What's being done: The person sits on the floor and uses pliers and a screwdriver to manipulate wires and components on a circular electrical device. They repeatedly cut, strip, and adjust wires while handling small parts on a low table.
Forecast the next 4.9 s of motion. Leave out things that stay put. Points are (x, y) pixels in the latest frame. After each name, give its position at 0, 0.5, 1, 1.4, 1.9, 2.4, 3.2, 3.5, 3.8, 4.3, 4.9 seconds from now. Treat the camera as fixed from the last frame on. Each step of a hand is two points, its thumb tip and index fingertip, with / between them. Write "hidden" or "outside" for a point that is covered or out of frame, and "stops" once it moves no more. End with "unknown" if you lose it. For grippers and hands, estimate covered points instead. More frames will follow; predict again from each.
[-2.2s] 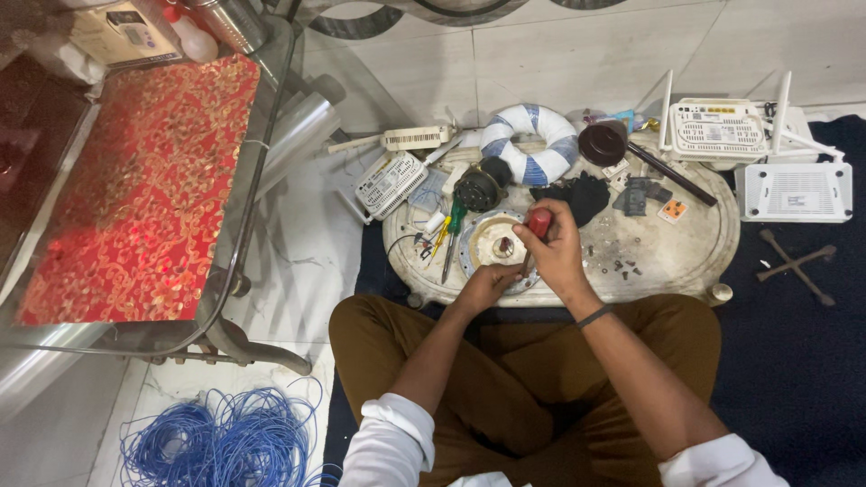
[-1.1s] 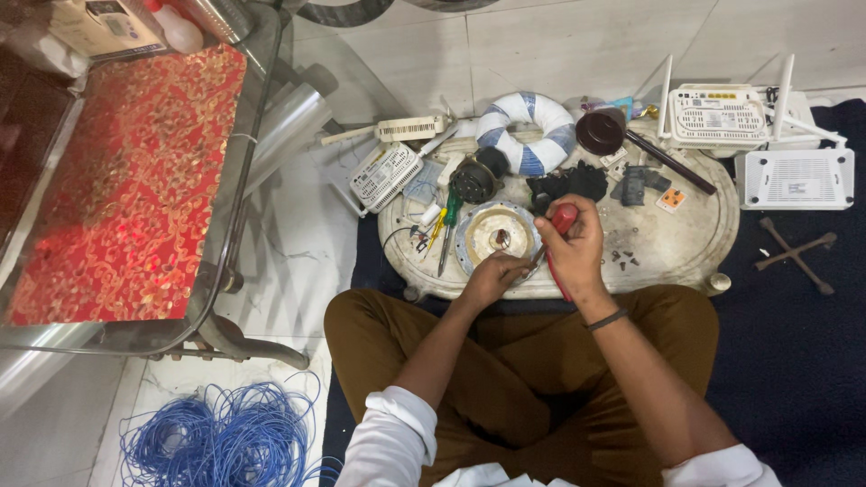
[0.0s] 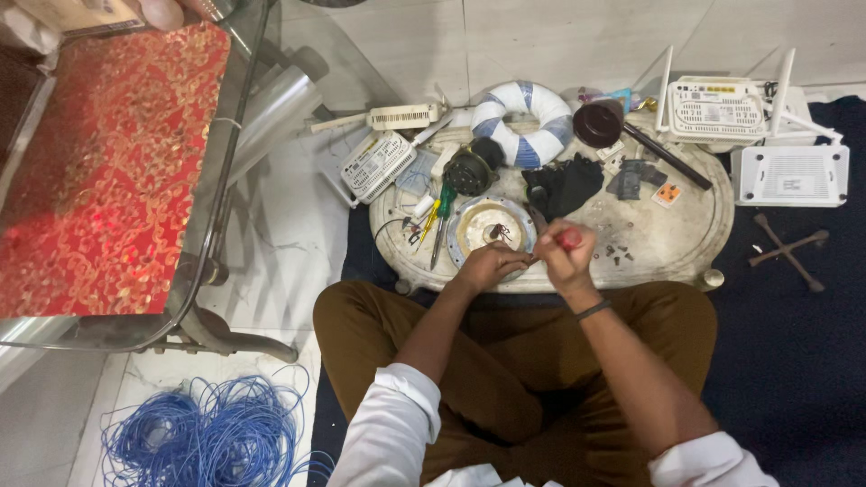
red-handled screwdriver: (566, 241) (553, 248) (546, 244) (544, 238) (535, 227) (542, 222) (556, 219) (573, 223) (577, 229) (574, 234) (572, 236)
right hand: (543, 234)/(548, 248) (531, 236)/(535, 252) (523, 245)/(527, 252) (525, 245)/(534, 253) (517, 223)/(521, 233) (523, 200)/(529, 227) (543, 190)/(545, 225) (556, 202)/(557, 233) (557, 212)/(566, 241) (553, 225)/(568, 249) (550, 220)/(559, 247)

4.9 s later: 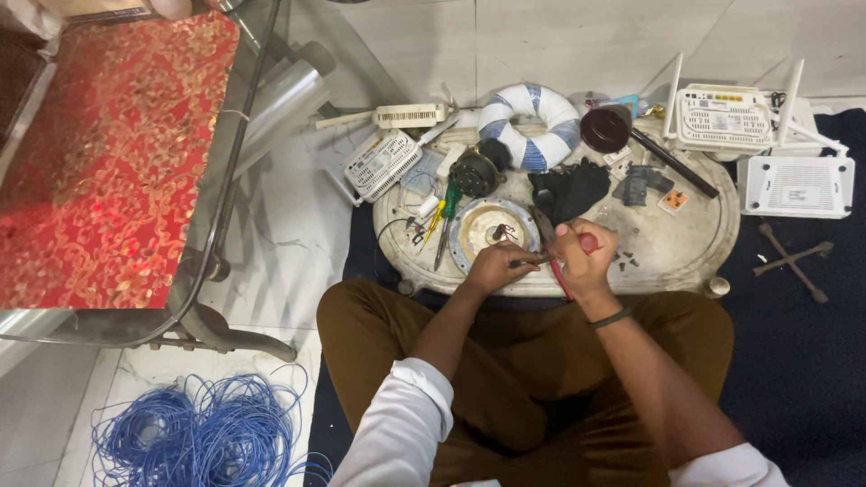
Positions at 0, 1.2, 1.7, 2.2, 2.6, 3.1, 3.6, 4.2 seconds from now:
red-handled screwdriver: (583, 243) (596, 221) (553, 231) (554, 214) stops
left hand: (536, 271)/(535, 259) (522, 255)/(523, 249) (513, 252)/(516, 245) (498, 239)/(485, 237) (503, 238)/(503, 224) (509, 228)/(509, 225) (517, 234)/(514, 231) (506, 223)/(512, 226)
right hand: (561, 226)/(569, 254) (676, 220)/(650, 219) (582, 231)/(591, 227) (546, 232)/(552, 226) (499, 240)/(502, 222) (521, 230)/(519, 223) (521, 237)/(523, 227) (532, 230)/(522, 232)

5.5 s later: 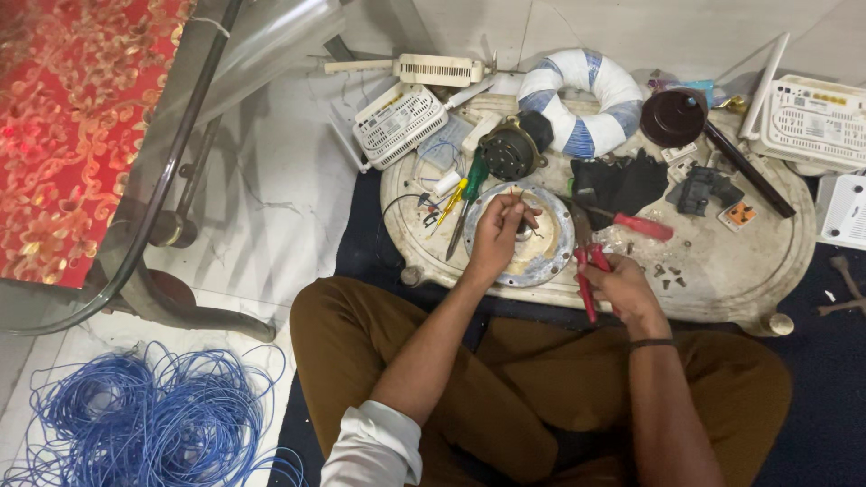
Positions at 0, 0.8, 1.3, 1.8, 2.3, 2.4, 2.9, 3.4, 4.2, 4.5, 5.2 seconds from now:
red-handled pliers: (585, 254) (595, 254) (596, 254) (609, 232) (590, 233) (593, 231) (616, 229) (646, 221) (664, 237) (641, 239) (572, 273)
round metal motor housing with wires: (520, 235) (521, 237) (523, 235) (524, 238) (521, 235) (521, 236) (523, 237) (521, 237) (508, 222) stops
left hand: (521, 206)/(527, 208) (504, 200)/(511, 204) (508, 200)/(515, 202) (548, 237)/(546, 235) (531, 219)/(527, 221) (528, 218)/(527, 221) (535, 230)/(529, 216) (536, 219)/(534, 221) (462, 184)/(463, 174) (458, 193)/(453, 180) (455, 186)/(459, 172)
right hand: (583, 267)/(583, 265) (589, 268)/(589, 250) (590, 269)/(594, 254) (590, 252)/(593, 236) (580, 255)/(582, 239) (582, 254)/(585, 237) (589, 241)/(598, 232) (599, 241)/(618, 215) (596, 265)/(623, 225) (588, 264)/(614, 230) (546, 286)/(542, 265)

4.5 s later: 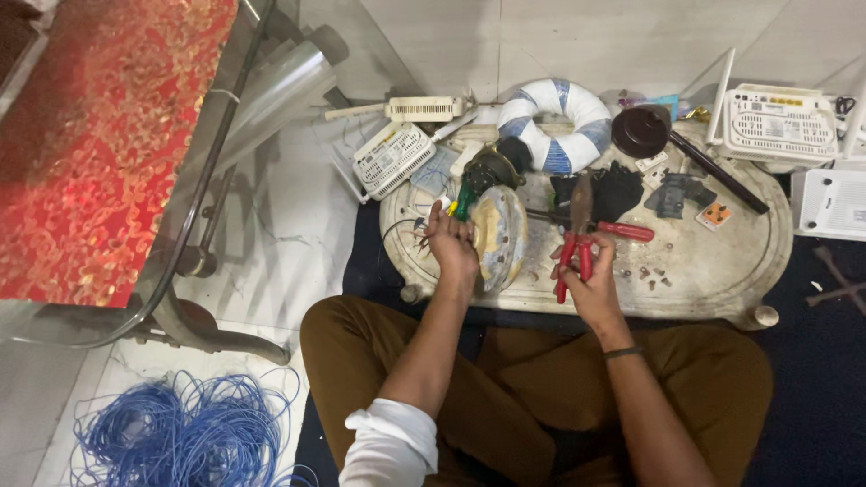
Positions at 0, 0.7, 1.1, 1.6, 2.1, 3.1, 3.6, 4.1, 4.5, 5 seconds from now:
red-handled pliers: (578, 235) (518, 261) (521, 255) (520, 267) (522, 270) (529, 265) (552, 261) (547, 267) (547, 265) (556, 265)
round metal motor housing with wires: (497, 239) (494, 237) (493, 238) (493, 235) (492, 235) (494, 240) (495, 233) (495, 233) (505, 235) (516, 247)
left hand: (446, 214)/(442, 202) (445, 208)/(448, 195) (441, 206)/(449, 198) (440, 208)/(446, 200) (441, 210)/(446, 200) (443, 214)/(445, 204) (441, 209)/(442, 200) (440, 209)/(445, 199) (450, 208)/(454, 198) (472, 203)/(478, 195)
right hand: (563, 269)/(584, 237) (523, 290)/(520, 272) (525, 281)/(524, 289) (525, 288)/(524, 283) (524, 290)/(519, 288) (529, 286)/(525, 298) (546, 284)/(538, 288) (543, 283)/(537, 291) (550, 291)/(559, 261) (535, 286)/(549, 262)

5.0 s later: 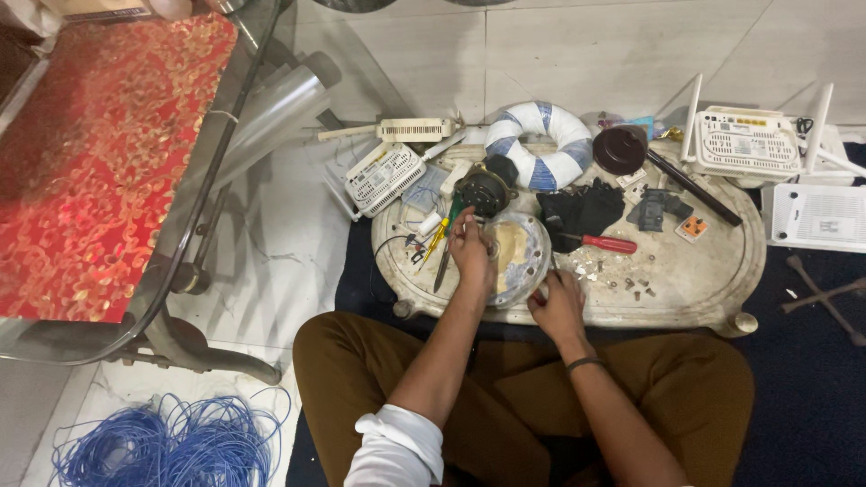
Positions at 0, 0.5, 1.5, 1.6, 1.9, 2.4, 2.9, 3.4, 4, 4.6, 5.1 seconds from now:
red-handled pliers: (553, 273) hidden hidden hidden hidden (548, 290) (548, 290) (548, 290) (548, 290) (539, 276) (535, 266)
round metal motor housing with wires: (513, 258) (519, 259) (519, 257) (520, 257) (520, 257) (517, 256) (509, 253) (503, 252) (501, 253) (488, 258) (486, 256)
left hand: (469, 216)/(474, 209) (505, 227)/(503, 218) (510, 242)/(503, 227) (510, 242)/(503, 226) (508, 244)/(502, 226) (500, 240)/(495, 227) (493, 238)/(489, 226) (495, 240)/(491, 230) (484, 242)/(487, 230) (478, 227)/(483, 226) (478, 228)/(483, 229)
right hand: (532, 296)/(545, 272) (537, 293)/(539, 280) (539, 289)/(540, 279) (538, 289)/(540, 278) (539, 290)/(542, 277) (541, 292)/(537, 276) (528, 281)/(530, 279) (524, 284)/(533, 275) (546, 253)/(554, 243) (534, 280)/(531, 272) (546, 274)/(540, 254)

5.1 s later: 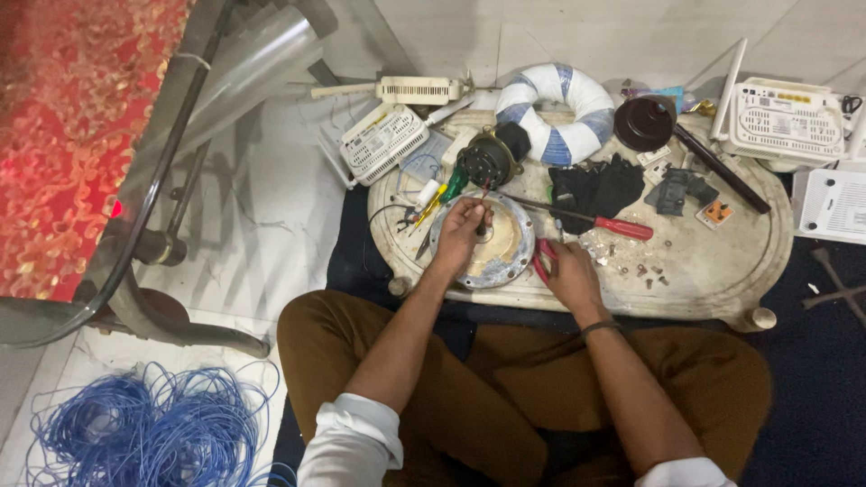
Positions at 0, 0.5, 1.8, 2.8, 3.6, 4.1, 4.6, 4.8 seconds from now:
red-handled pliers: (541, 254) (577, 210) (530, 244) (536, 234) (537, 241) (539, 231) (535, 231) (532, 236)
left hand: (481, 209)/(486, 209) (492, 205)/(498, 207) (504, 212)/(505, 216) (506, 222)/(504, 227) (510, 227)/(504, 230) (505, 226)/(509, 220) stops
right hand: (551, 260)/(546, 239) (578, 229)/(579, 228) (532, 265)/(533, 250) (534, 256)/(533, 250) (531, 260)/(538, 245) (538, 253)/(547, 235) (533, 256)/(542, 237) (521, 260)/(533, 237)

